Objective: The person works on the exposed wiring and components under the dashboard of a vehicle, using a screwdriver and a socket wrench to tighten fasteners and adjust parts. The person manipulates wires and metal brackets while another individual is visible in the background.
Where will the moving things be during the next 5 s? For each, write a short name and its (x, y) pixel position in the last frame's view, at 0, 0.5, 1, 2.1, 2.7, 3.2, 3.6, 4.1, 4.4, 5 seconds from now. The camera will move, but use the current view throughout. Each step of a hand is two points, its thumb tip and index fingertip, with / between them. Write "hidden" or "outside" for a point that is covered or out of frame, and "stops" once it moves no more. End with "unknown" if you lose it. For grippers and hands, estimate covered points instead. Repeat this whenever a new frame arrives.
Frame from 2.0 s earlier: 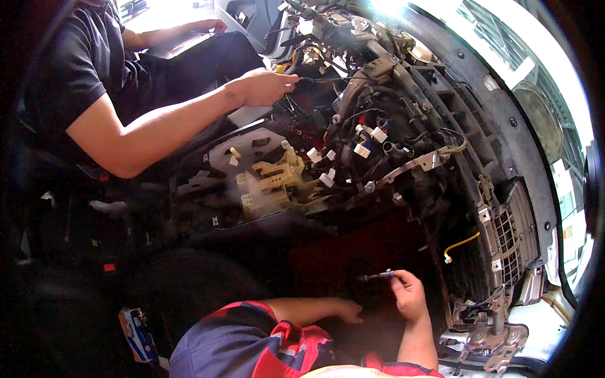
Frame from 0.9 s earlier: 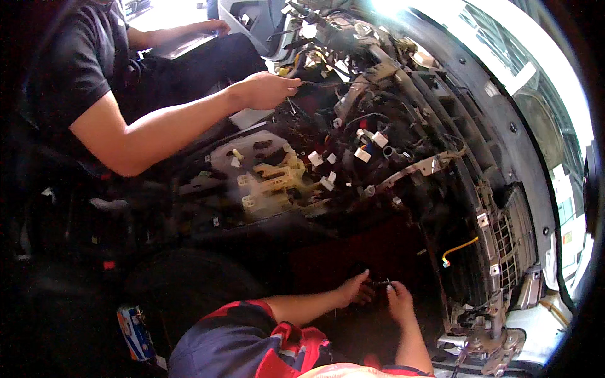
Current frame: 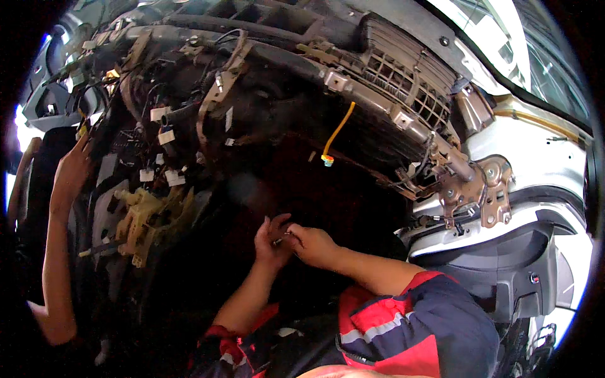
T-handle socket wrench: (280, 240) (313, 227) (316, 236) (319, 241) (317, 243) (332, 247) (341, 249) (347, 240) (343, 241) (341, 241)
left hand: (266, 217)/(289, 217) (300, 231)/(300, 240) (303, 231)/(300, 239) (304, 241)/(293, 241) (304, 240)/(294, 242) (302, 241)/(287, 238) (302, 246)/(290, 246) (304, 248)/(295, 251) stops
right hand: (289, 239)/(290, 232) (332, 222)/(333, 208) (366, 180)/(377, 176) (400, 182)/(411, 174) (400, 185)/(401, 186) (403, 183)/(401, 183) (400, 183)/(400, 184) (408, 167)/(419, 152) (411, 165)/(414, 146) (413, 163)/(412, 152)

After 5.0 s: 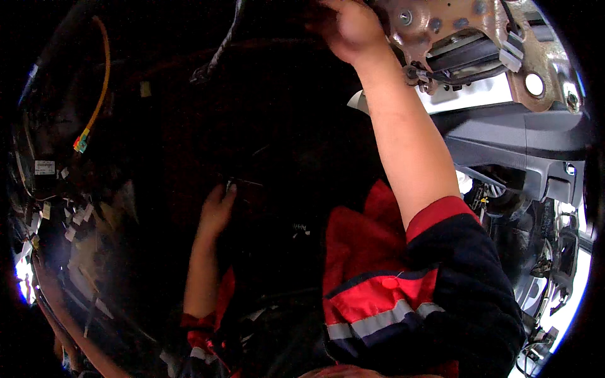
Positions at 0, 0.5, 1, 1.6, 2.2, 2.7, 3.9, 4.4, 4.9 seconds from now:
T-handle socket wrench: (231, 183) (228, 186) (224, 175) (213, 172) stops
green-handled screwdriver: (257, 152) (257, 152) (256, 154) (254, 156) (318, 81) (350, 85) (338, 68) (293, 79) (341, 86)
left hand: (232, 186)/(229, 189) (232, 187)/(230, 190) (223, 196)/(212, 183) (252, 168)/(248, 162) (332, 84)/(323, 82) (352, 73)/(342, 73) (350, 65)/(334, 72) (278, 50)/(276, 44) (357, 115)/(333, 75)
right hand: outside (331, 1)/outside (319, 55)/(319, 31) (337, 152)/(328, 143) (326, 144)/(324, 97) (350, 115)/(335, 102) (344, 105)/(335, 87) (296, 74)/(277, 69) (335, 69)/(323, 74)

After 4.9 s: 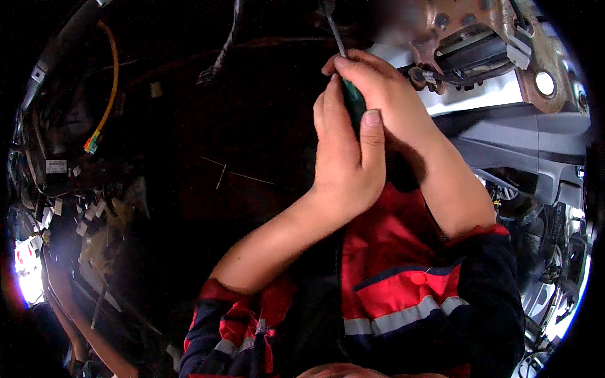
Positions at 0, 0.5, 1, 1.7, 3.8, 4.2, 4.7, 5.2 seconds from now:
green-handled screwdriver: (349, 86) (313, 77) (250, 53) (335, 87) hidden hidden hidden hidden
left hand: (365, 116)/(341, 76) (318, 98)/(299, 71) (232, 72)/(236, 57) (350, 117)/(327, 74) (268, 239)/(270, 231) (309, 206)/(312, 199) (292, 227)/(295, 217) (259, 221)/(255, 212)
right hand: (343, 69)/(332, 74) (306, 83)/(307, 63) (239, 68)/(242, 49) (328, 81)/(318, 72) (272, 172)/(269, 159) (245, 182)/(247, 169) (256, 175)/(258, 160) (324, 119)/(314, 114)

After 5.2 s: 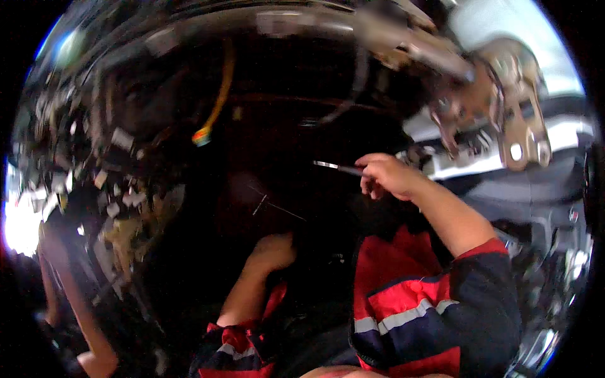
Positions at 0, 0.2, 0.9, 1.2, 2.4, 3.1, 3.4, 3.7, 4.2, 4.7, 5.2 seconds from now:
green-handled screwdriver: hidden (297, 219) (363, 145) (363, 146) (370, 146) stops
thin dark-handled screwdriver: (348, 170) (394, 149) (408, 133) (403, 129) (404, 114) (404, 112) (398, 108) (395, 104) stops
left hand: (291, 251)/(287, 242) (297, 231)/(294, 213) (371, 168)/(359, 146) (369, 168)/(357, 146) (376, 169)/(363, 145) (379, 167)/(368, 146) (387, 165)/(378, 145) (382, 163)/(371, 143) stops
right hand: (367, 171)/(357, 166) (399, 179)/(391, 176) (411, 153)/(403, 159) (406, 153)/(398, 152) (406, 144)/(402, 136) (405, 135)/(403, 132) (400, 132)/(398, 125) (396, 125)/(393, 109) (395, 120)/(393, 105) (395, 111)/(393, 89) (395, 115)/(394, 90)

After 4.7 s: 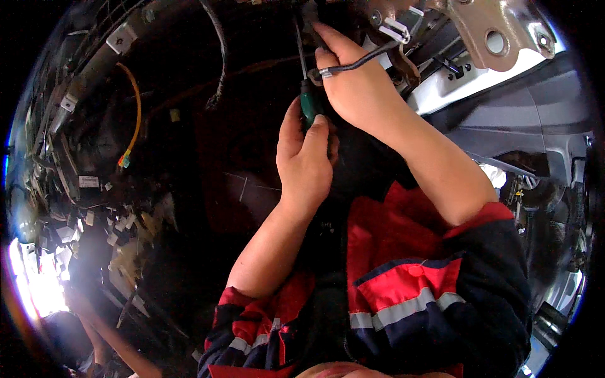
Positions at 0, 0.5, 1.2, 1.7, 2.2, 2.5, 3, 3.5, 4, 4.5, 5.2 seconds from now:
green-handled screwdriver: (308, 97) (310, 99) (313, 102) (308, 100) (295, 100) (286, 99) (276, 98) (282, 96) (321, 88) (275, 95) (239, 93)
left hand: (320, 118)/(310, 97) (323, 118)/(314, 97) (326, 123)/(317, 102) (322, 121)/(310, 100) (305, 116)/(297, 97) (291, 116)/(284, 97) (280, 111)/(274, 95) (282, 107)/(280, 94) (329, 97)/(335, 87) (272, 103)/(270, 87) (232, 101)/(242, 85)
right hand: (320, 52)/(314, 28) (320, 56)/(313, 30) (323, 58)/(318, 34) (316, 57)/(312, 30) (296, 59)/(298, 39) (310, 41)/(310, 23) (306, 53)/(309, 33) (308, 45)/(314, 18) (318, 37)/(312, 15) (283, 51)/(290, 31) (256, 61)/(266, 51)

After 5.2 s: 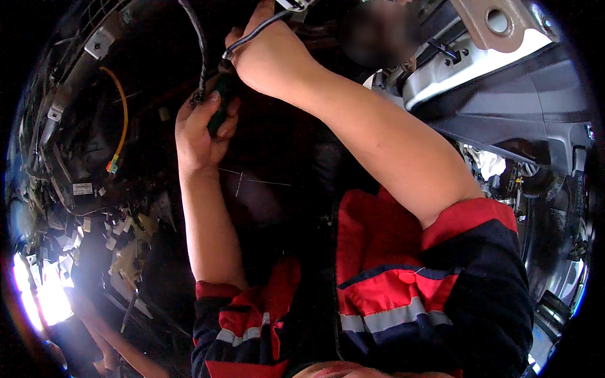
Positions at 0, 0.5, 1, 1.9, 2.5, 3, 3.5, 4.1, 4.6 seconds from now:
green-handled screwdriver: (222, 87) (224, 78) (291, 144) (274, 190) (280, 182) (274, 183) (269, 186) (279, 188) (297, 199)
thin dark-handled screwdriver: hidden (299, 20) (294, 174) (267, 206) (268, 194) (265, 194) (260, 202) hidden hidden
left hand: (214, 96)/(225, 79) (224, 87)/(224, 72) (305, 178)/(295, 151) (276, 200)/(287, 208) (281, 189)/(291, 195) (274, 188)/(284, 195) (278, 203)/(284, 206) (295, 203)/(289, 201) (299, 205)/(295, 202)
right hand: (238, 52)/(249, 41) (294, 42)/(298, 28) (316, 177)/(301, 165) outside (284, 20)/outside (276, 41)/(289, 10) (307, 60)/(303, 38) (311, 6)/(304, 7) (320, 2)/(314, 8)

